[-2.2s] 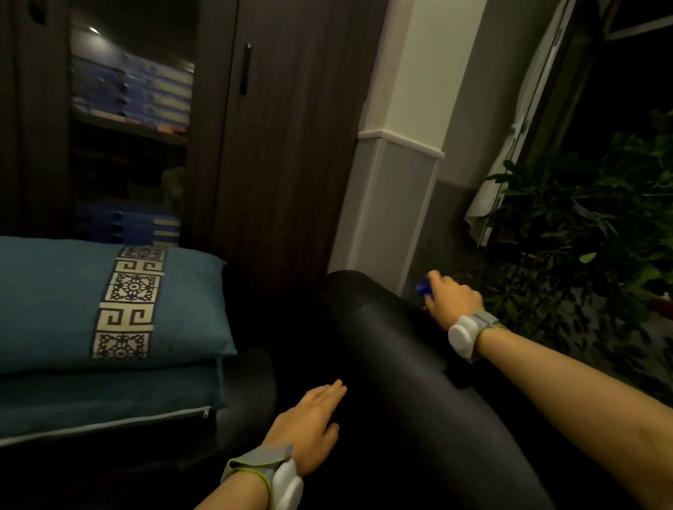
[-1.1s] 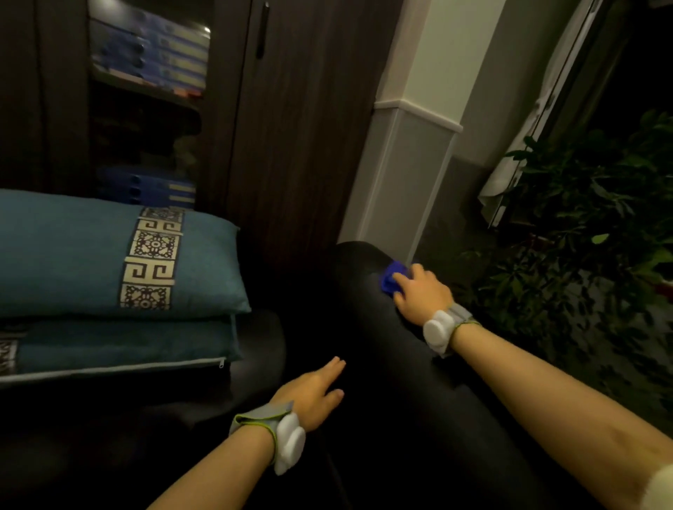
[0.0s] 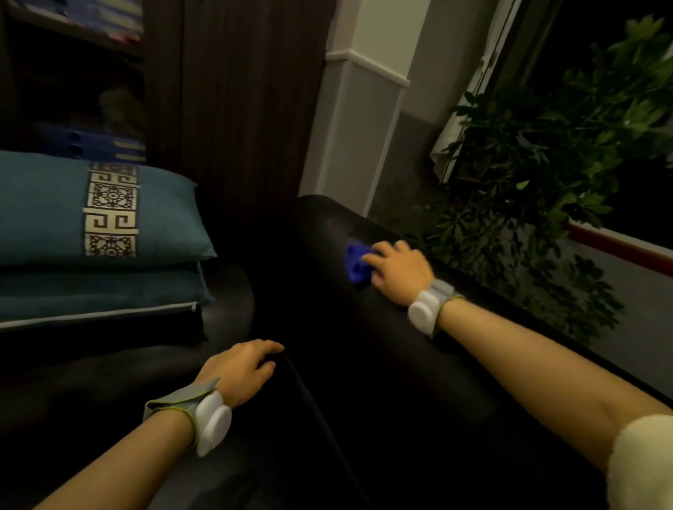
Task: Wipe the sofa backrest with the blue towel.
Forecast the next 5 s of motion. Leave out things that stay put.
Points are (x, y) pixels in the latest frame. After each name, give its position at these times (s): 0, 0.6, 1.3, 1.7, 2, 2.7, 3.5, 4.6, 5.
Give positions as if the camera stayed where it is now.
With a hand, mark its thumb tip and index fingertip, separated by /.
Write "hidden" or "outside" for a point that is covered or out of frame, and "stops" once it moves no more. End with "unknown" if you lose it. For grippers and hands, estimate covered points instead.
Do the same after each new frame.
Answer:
blue towel: (359, 263) (298, 377) (276, 352) (273, 360) (269, 387) (303, 296) (404, 251) (422, 316) (462, 275)
left hand: (272, 360)/(284, 340) (263, 370)/(277, 348) (209, 395)/(223, 375) (202, 400)/(216, 382) (206, 410)/(220, 390) (203, 395)/(216, 376) (294, 369)/(308, 350) (395, 293)/(395, 269) (397, 293)/(393, 269)
right hand: (374, 277)/(366, 264) (318, 383)/(320, 382) (285, 358)/(284, 352) (281, 365)/(279, 359) (276, 395)/(274, 388) (316, 305)/(314, 300) (415, 262)/(413, 246) (445, 329)/(415, 306) (471, 288)/(467, 275)

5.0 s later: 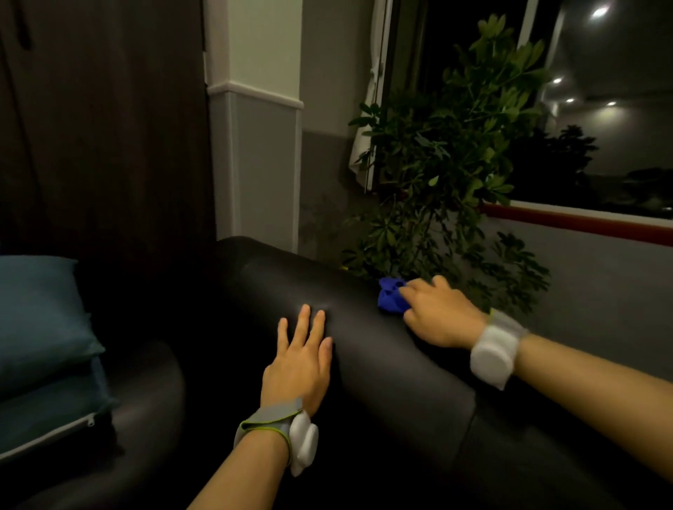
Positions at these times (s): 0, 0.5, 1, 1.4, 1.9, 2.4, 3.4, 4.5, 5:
blue towel: (393, 295) (382, 297) (343, 371) (395, 295) (402, 292) (343, 399) (393, 374) (393, 412) (327, 287)
left hand: (329, 338)/(321, 308) (335, 342)/(325, 307) (321, 353)/(322, 312) (328, 338)/(320, 310) (328, 339)/(320, 310) (326, 339)/(318, 309) (350, 350)/(358, 312) (362, 342)/(360, 314) (260, 447)/(273, 399)
right hand: (404, 309)/(398, 293) (396, 304)/(385, 283) (369, 395)/(345, 367) (405, 310)/(410, 299) (413, 302)/(412, 294) (383, 425)/(343, 401) (418, 408)/(385, 376) (440, 439)/(389, 400) (339, 296)/(341, 289)

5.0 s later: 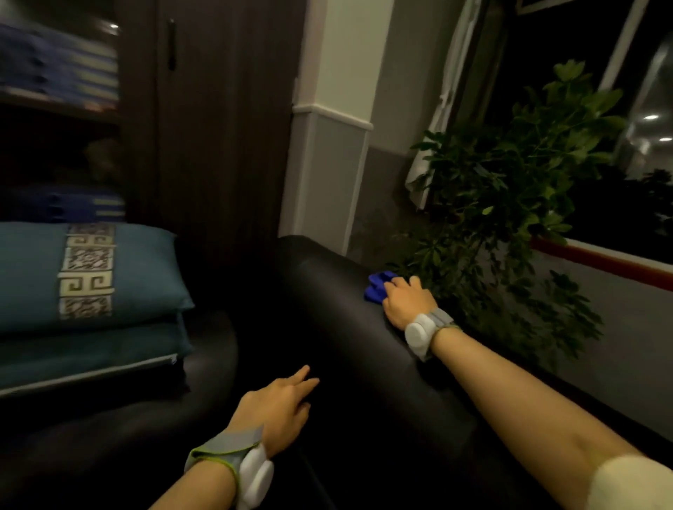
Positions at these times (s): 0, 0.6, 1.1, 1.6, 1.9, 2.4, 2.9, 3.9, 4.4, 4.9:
blue towel: (379, 287) (353, 313) outside outside outside outside (281, 496) (360, 503) outside (484, 356)
left hand: (309, 398)/(323, 366) (273, 447)/(286, 417) outside outside outside outside outside outside (325, 490)/(336, 440) (425, 420)/(438, 370)
right hand: (388, 297)/(390, 291) (366, 327)/(358, 300) outside outside outside outside (291, 498)/(287, 490) outside/(390, 508) outside (506, 380)/(487, 350)

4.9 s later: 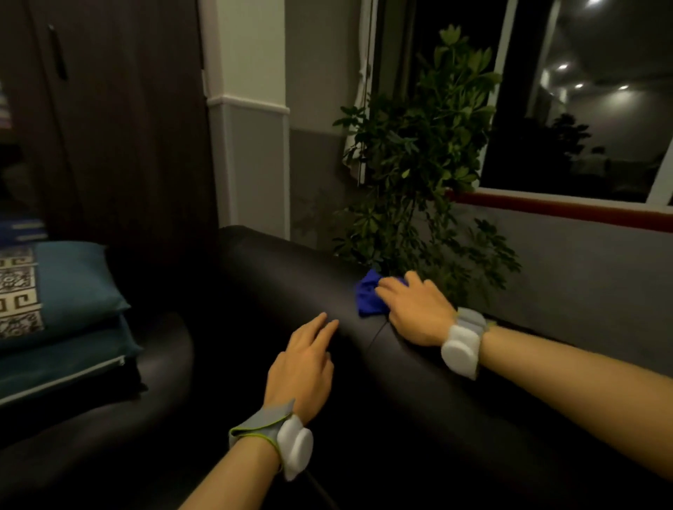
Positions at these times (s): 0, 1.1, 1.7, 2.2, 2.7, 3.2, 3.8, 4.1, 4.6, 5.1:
blue towel: (371, 293) (450, 288) (445, 295) (401, 353) (382, 384) (400, 341) (365, 321) (372, 285) (332, 448) outside
left hand: (326, 353)/(333, 312) (324, 354)/(359, 303) (335, 357)/(361, 308) (341, 358)/(361, 308) (345, 353)/(356, 306) (339, 360)/(357, 310) (340, 359)/(347, 308) (340, 364)/(358, 312) (251, 506)/(260, 472) outside
right hand: (388, 308)/(375, 288) (461, 294)/(461, 301) (461, 306)/(452, 299) (431, 349)/(395, 333) (412, 395)/(375, 381) (421, 367)/(405, 340) (381, 341)/(360, 318) (386, 294)/(385, 285) (341, 454)/(328, 444) outside

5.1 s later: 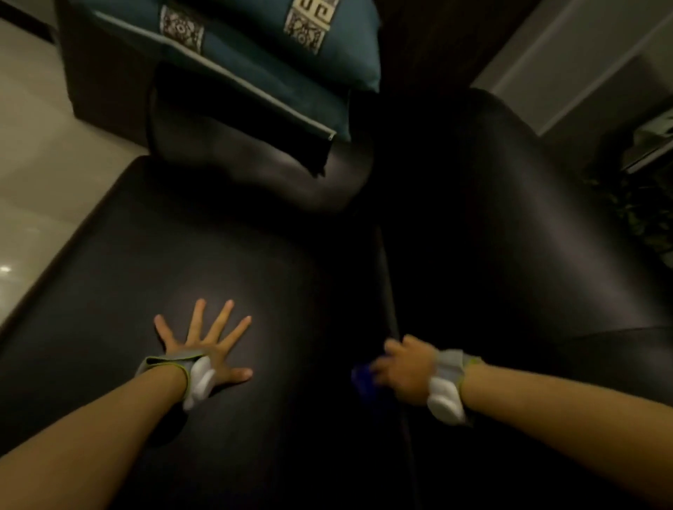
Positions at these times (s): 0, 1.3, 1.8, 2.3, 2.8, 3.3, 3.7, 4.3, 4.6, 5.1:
blue towel: (365, 381) outside (345, 439) (345, 429) outside outside (553, 344) (407, 486) outside outside
left hand: (253, 369)/(246, 315) (253, 368)/(245, 313) (255, 362)/(247, 314) outside/(272, 451) outside/(266, 455) outside/(260, 457) (358, 508)/(374, 445) (403, 437)/(420, 392) (530, 441)/(544, 391) (628, 436)/outside
right hand: (384, 385)/(371, 376) outside (368, 444)/(371, 438) (365, 451)/(355, 432) outside outside (581, 379)/(568, 350) outside/(427, 488) outside outside

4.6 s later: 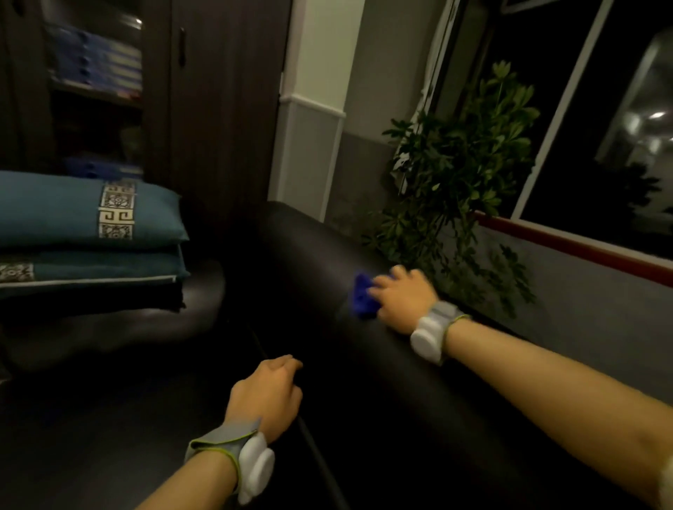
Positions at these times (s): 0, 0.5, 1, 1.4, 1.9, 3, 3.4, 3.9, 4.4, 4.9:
blue towel: (365, 295) (381, 385) (395, 317) (461, 296) (409, 386) (463, 306) (459, 305) (402, 344) (430, 321) (421, 340)
left hand: (297, 380)/(303, 353) (344, 348)/(369, 306) (383, 321)/(390, 297) (387, 315)/(393, 292) (387, 315)/(389, 293) (392, 318)/(387, 297) (394, 316)/(389, 294) (390, 319)/(386, 294) (390, 316)/(385, 294) (385, 339)/(391, 312)
right hand: (379, 312)/(375, 301) (408, 390)/(377, 378) (414, 331)/(390, 311) (471, 303)/(472, 311) (442, 407)/(407, 381) (473, 323)/(472, 308) (473, 322)/(471, 304) (424, 374)/(408, 344) (438, 353)/(437, 330) (444, 351)/(428, 320)

